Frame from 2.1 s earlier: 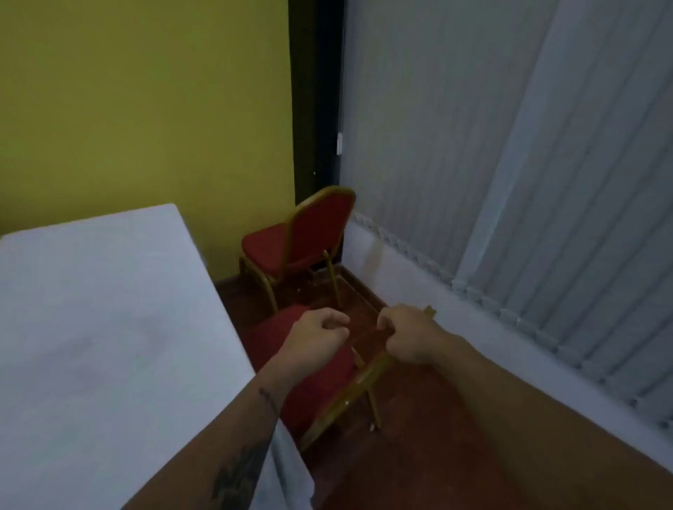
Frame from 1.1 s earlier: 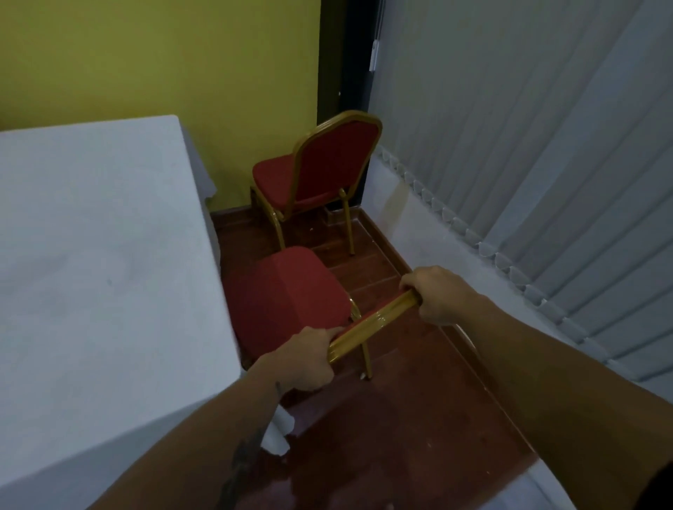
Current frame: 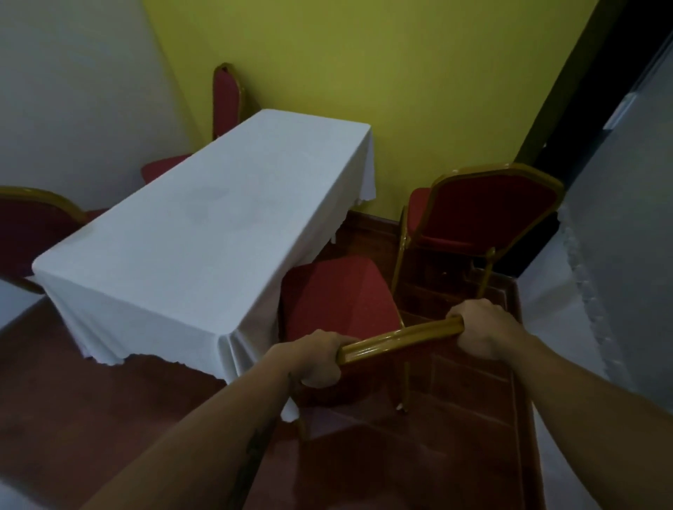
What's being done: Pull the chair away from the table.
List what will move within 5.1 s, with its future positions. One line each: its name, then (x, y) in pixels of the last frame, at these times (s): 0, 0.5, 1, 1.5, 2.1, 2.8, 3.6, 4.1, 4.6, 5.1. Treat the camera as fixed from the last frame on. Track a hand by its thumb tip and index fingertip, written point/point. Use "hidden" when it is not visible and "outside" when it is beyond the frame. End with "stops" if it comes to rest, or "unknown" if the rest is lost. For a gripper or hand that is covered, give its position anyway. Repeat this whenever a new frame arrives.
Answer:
red padded chair with gold frame: (357, 326) (404, 324) (402, 310) (382, 283) (394, 257) (378, 239) (363, 235) (376, 227) (415, 175) (415, 175)
red padded chair with gold frame: (473, 219) (473, 219) (473, 219) (473, 219) (473, 219) (473, 219) (473, 219) (473, 219) (488, 175) (500, 180)
left hand: (332, 367)/(365, 342) (404, 364)/(408, 331) (418, 346)/(414, 314) (410, 306)/(397, 298) (412, 279)/(396, 275) (381, 259)/(363, 252) (354, 254)/(344, 245) (375, 224)/(363, 227) (461, 158)/(466, 157) (474, 181)/(472, 177)
right hand: (460, 337)/(448, 337) (473, 299)/(465, 295) (467, 280)/(462, 265) (453, 238)/(448, 222) (421, 225)/(424, 211) (383, 209)/(383, 199) (363, 206)/(359, 202) (382, 188)/(386, 190) (513, 165)/(511, 153) (528, 183)/(521, 182)

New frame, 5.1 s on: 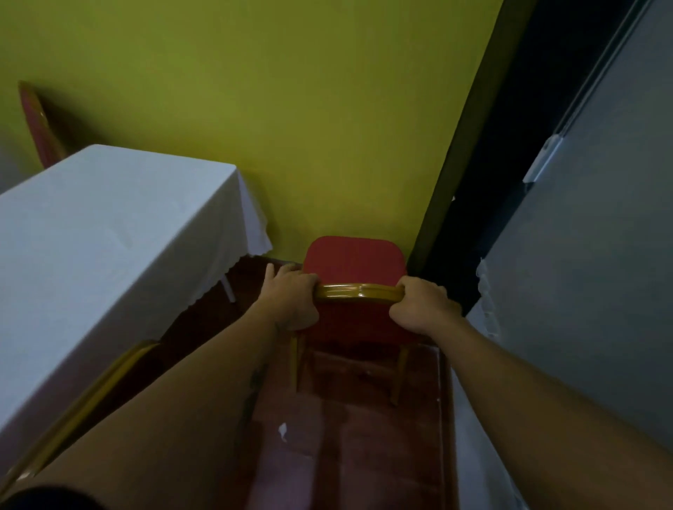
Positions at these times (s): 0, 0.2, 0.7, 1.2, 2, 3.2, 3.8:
red padded chair with gold frame: (355, 305) (353, 304) (332, 315) (302, 316) (274, 309) (245, 278) (237, 273)
left hand: (310, 313)/(317, 294) (305, 305)/(312, 297) (305, 344)/(306, 333) (293, 357)/(288, 351) (293, 344)/(296, 335) (260, 298)/(257, 288) (262, 287)/(258, 279)
right hand: (397, 313)/(391, 304) (391, 307)/(389, 297) (396, 316)/(390, 311) (384, 291)/(391, 279) (334, 262)/(347, 253) (267, 237)/(282, 228) (265, 234)/(278, 218)

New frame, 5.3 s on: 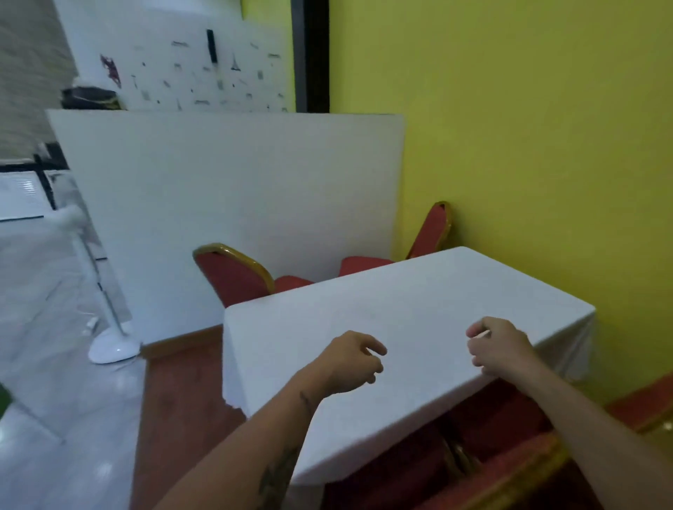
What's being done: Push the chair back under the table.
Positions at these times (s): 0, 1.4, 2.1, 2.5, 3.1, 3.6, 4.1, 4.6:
red padded chair with gold frame: (242, 279) (202, 238) (219, 243) (219, 240) (216, 236) (224, 232) (210, 223) (191, 224)
left hand: (374, 364)/(384, 354) (187, 237)/(192, 241) (222, 245)/(218, 255) (225, 244)/(228, 250) (227, 236)/(228, 240) (235, 231)/(237, 236) (221, 227)/(221, 227) (204, 227)/(205, 227)
right hand: (476, 347)/(466, 341) (227, 246)/(229, 246) (236, 258)/(240, 260) (227, 253)/(232, 255) (210, 250)/(217, 252) (216, 244)/(224, 246) (206, 242)/(212, 243) (189, 243)/(193, 242)

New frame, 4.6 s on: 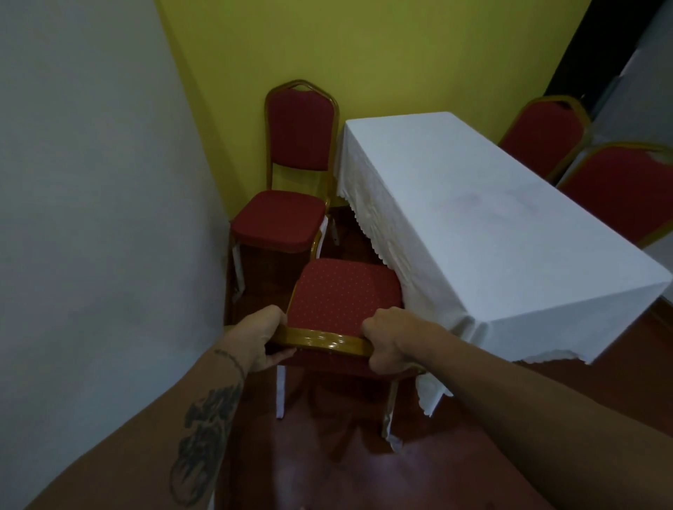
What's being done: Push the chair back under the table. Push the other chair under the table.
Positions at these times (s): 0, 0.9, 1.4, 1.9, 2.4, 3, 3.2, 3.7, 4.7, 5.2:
red padded chair with gold frame: (336, 331) (315, 376) (321, 369) (329, 315) (344, 285) (334, 250) (332, 241) (336, 232) (348, 231) (348, 231)
left hand: (290, 328)/(285, 328) (265, 380)/(259, 375) (260, 353)/(256, 347) (284, 275)/(277, 279) (316, 257)/(277, 243) (299, 220)/(283, 209) (304, 211)/(293, 201) (314, 200)/(307, 191) (287, 147)/(288, 147) (244, 93)/(247, 92)
right hand: (370, 356)/(372, 346) (353, 432)/(351, 404) (335, 427)/(343, 399) (324, 345)/(338, 327) (336, 310)/(350, 307) (312, 272)/(324, 268) (314, 261)/(327, 256) (319, 248)/(331, 241) (330, 188)/(341, 187) (309, 132)/(313, 130)

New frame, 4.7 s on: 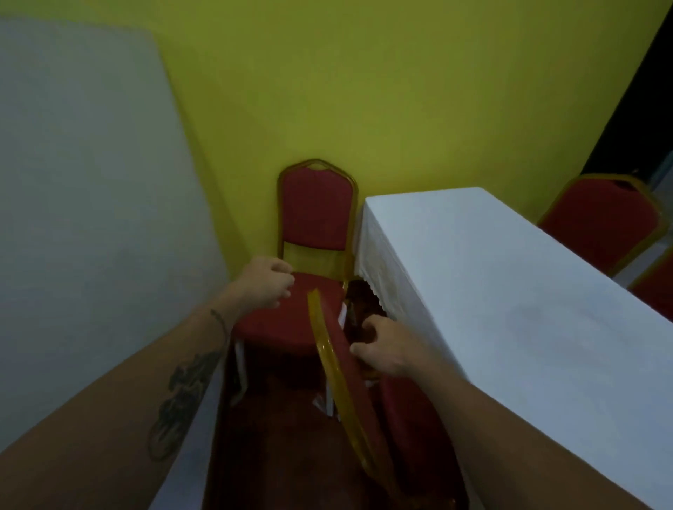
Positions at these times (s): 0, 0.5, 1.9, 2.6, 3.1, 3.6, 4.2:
red padded chair with gold frame: (305, 273) (305, 273) (316, 229) (292, 234) (273, 242) (251, 249) (262, 263)
left hand: (290, 280)/(292, 274) (237, 207)/(243, 204) (292, 172)/(294, 159) (264, 182)/(265, 169) (235, 190)/(233, 184) (209, 195)/(210, 197) (202, 169)/(204, 172)
right hand: (347, 344)/(362, 327) (321, 248)/(327, 240) (309, 173)/(319, 168) (272, 165)/(289, 171) (242, 167)/(268, 173) (213, 180)/(243, 175) (208, 195)/(232, 181)

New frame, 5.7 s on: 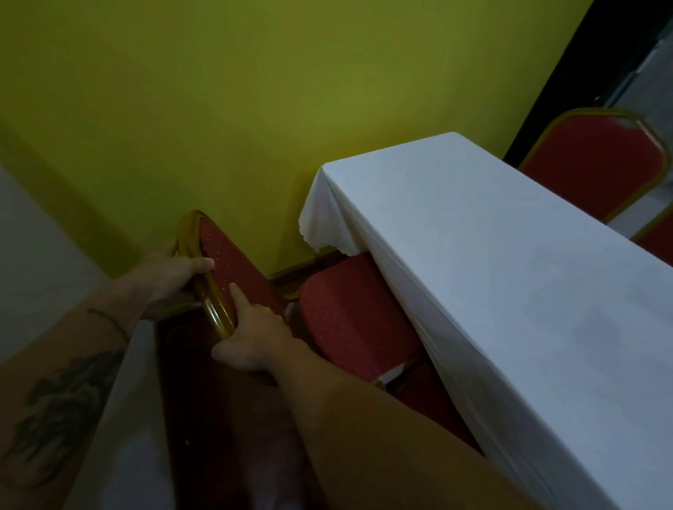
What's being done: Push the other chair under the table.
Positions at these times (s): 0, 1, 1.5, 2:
red padded chair with gold frame: (426, 400) (426, 400) outside (399, 485)
red padded chair with gold frame: (294, 310) (309, 317) (324, 343) (329, 321)
left hand: (216, 261)/(211, 245) (258, 267)/(256, 267) (276, 311)/(275, 307) (282, 300)/(280, 305)
right hand: (212, 354)/(235, 281) (281, 369)/(291, 321) (330, 474)/(340, 413) (328, 430)/(329, 398)

